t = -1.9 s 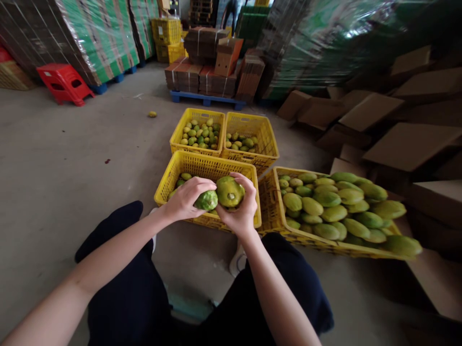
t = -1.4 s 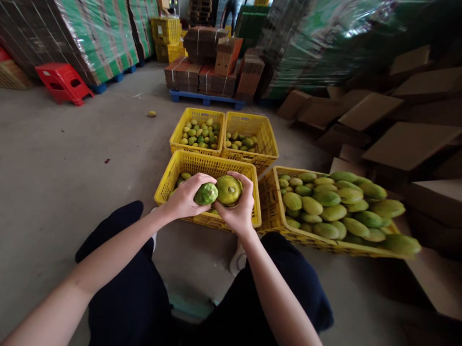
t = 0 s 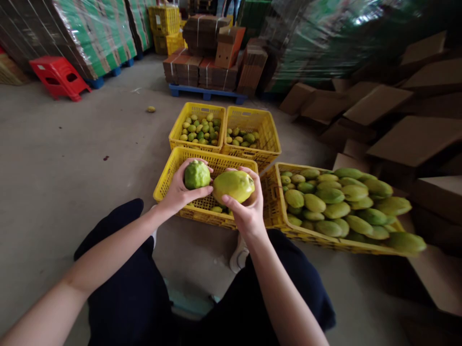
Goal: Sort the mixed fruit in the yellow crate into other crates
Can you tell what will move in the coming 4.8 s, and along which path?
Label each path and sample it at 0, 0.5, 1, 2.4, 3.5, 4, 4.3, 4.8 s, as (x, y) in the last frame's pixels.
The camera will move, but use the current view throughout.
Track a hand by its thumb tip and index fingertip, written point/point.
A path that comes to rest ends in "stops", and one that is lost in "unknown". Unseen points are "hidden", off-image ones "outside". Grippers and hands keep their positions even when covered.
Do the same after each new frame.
bumpy green lemon: (197, 176) (200, 178) (200, 180) (196, 175) (204, 174) (208, 183) (204, 182) (204, 181)
large yellow-green lemon: (233, 186) (232, 188) (230, 192) (228, 189) (229, 190) (233, 188) (226, 194) (224, 191)
left hand: (216, 188)/(206, 169) (217, 191)/(209, 171) (196, 168)/(205, 173) (188, 165)/(206, 171) (212, 193)/(207, 163) (210, 180)/(213, 175) (202, 165)/(216, 182) (210, 175)/(209, 175)
right hand: (219, 196)/(239, 172) (219, 198)/(237, 174) (235, 192)/(228, 180) (233, 177)/(228, 180) (215, 195)/(234, 178) (227, 185)/(237, 176) (230, 177)/(223, 182) (231, 177)/(223, 178)

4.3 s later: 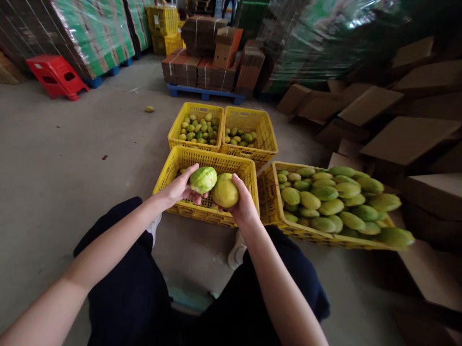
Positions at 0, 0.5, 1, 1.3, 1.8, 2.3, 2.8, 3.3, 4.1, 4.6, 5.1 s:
bumpy green lemon: (204, 180) (203, 178) (197, 171) (195, 172) (190, 170) (189, 178) (196, 183) (189, 198) (220, 195) stops
large yellow-green lemon: (225, 191) (223, 188) (224, 181) (229, 186) (232, 188) (226, 181) (215, 176) (205, 177) (199, 189) stops
left hand: (201, 163)/(215, 180) (209, 172)/(209, 173) (190, 166)/(197, 163) (191, 159)/(202, 163) (186, 157)/(202, 160) (186, 162)/(197, 164) (195, 166)/(212, 163) (195, 164)/(214, 169) (200, 170)/(206, 179) (201, 176)/(214, 182) (204, 177)/(214, 183)
right hand: (229, 174)/(222, 179) (230, 174)/(222, 176) (237, 174)/(228, 172) (242, 170)/(234, 173) (244, 173)/(229, 175) (226, 173)/(232, 167) (186, 194)/(201, 170) (181, 209)/(189, 185) (229, 179)/(216, 184) (233, 183)/(216, 186) (235, 184)/(217, 187)

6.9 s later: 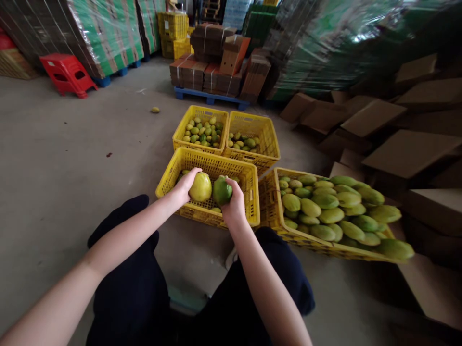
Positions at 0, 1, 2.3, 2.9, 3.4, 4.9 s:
bumpy green lemon: (222, 190) (227, 185) (225, 182) (224, 182) (227, 180) (239, 173)
large yellow-green lemon: (201, 186) (206, 176) (202, 176) (202, 176) (204, 175) (212, 165)
left hand: (202, 168)/(206, 173) (206, 161)/(211, 171) (197, 160)/(206, 171) (198, 160)/(207, 170) (200, 159)/(209, 170) (221, 182)/(208, 150)
right hand: (227, 178)/(222, 179) (233, 174)/(212, 183) (231, 173)/(212, 181) (229, 168)/(217, 184) (233, 170)/(220, 179) (226, 181)/(246, 165)

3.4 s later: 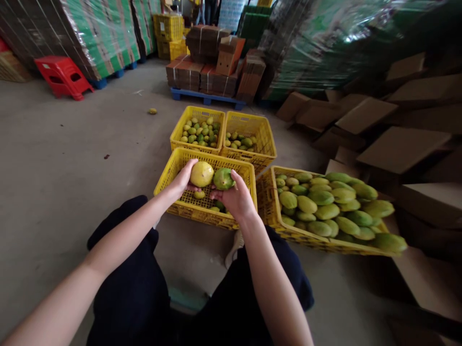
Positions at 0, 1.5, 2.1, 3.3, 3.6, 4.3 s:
bumpy green lemon: (224, 179) (234, 171) (230, 177) (210, 197) (184, 247) hidden
large yellow-green lemon: (201, 174) (209, 164) (203, 169) (184, 176) (172, 171) (168, 165)
left hand: (197, 159)/(206, 170) (217, 181)/(204, 149) (197, 155)/(203, 159) (179, 162)/(191, 164) (165, 159)/(171, 157) (158, 156)/(168, 152)
right hand: (229, 169)/(217, 178) (222, 179)/(241, 164) (227, 175)/(229, 169) (211, 182)/(204, 187) (173, 230)/(179, 237) (203, 185)/(200, 184)

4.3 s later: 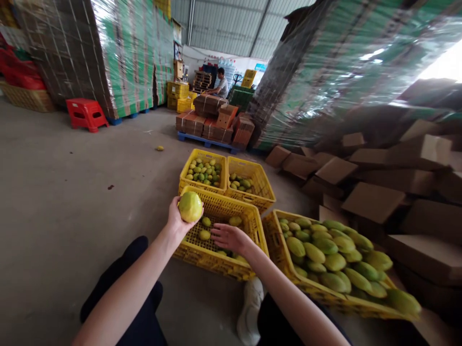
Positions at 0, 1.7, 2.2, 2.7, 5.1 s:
large glossy yellow lemon: (235, 221) (235, 221) (235, 221) (237, 223) (299, 245)
left hand: (182, 197)/(191, 194) (213, 218)/(218, 217) (194, 223)/(198, 223) (233, 232)/(235, 220) unknown
right hand: (218, 229)/(214, 227) (328, 240)/(315, 229) (307, 242)/(295, 233) (294, 238)/(290, 240) (305, 239)/(290, 237)

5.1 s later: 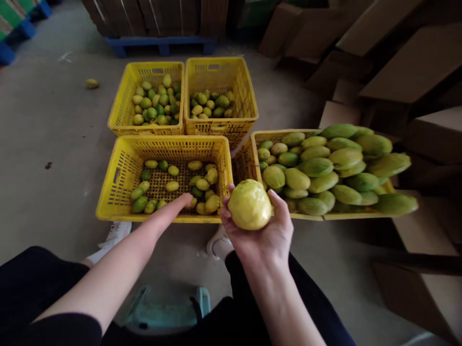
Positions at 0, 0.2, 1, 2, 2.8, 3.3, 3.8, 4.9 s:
large glossy yellow lemon: (250, 205) (242, 195) (18, 315) (21, 322) (36, 307) (35, 308) (37, 280) (77, 244)
small pale yellow lemon: hidden (187, 192) (99, 220) (78, 241) (73, 246) (76, 242) (88, 222) (114, 185)
right hand: (268, 185)/(248, 184) (273, 176)/(245, 172) (121, 228)/(98, 220) (75, 306)/(45, 264) (83, 295)/(52, 256) (86, 290)/(48, 254) (93, 240)/(90, 208) (124, 189)/(130, 192)

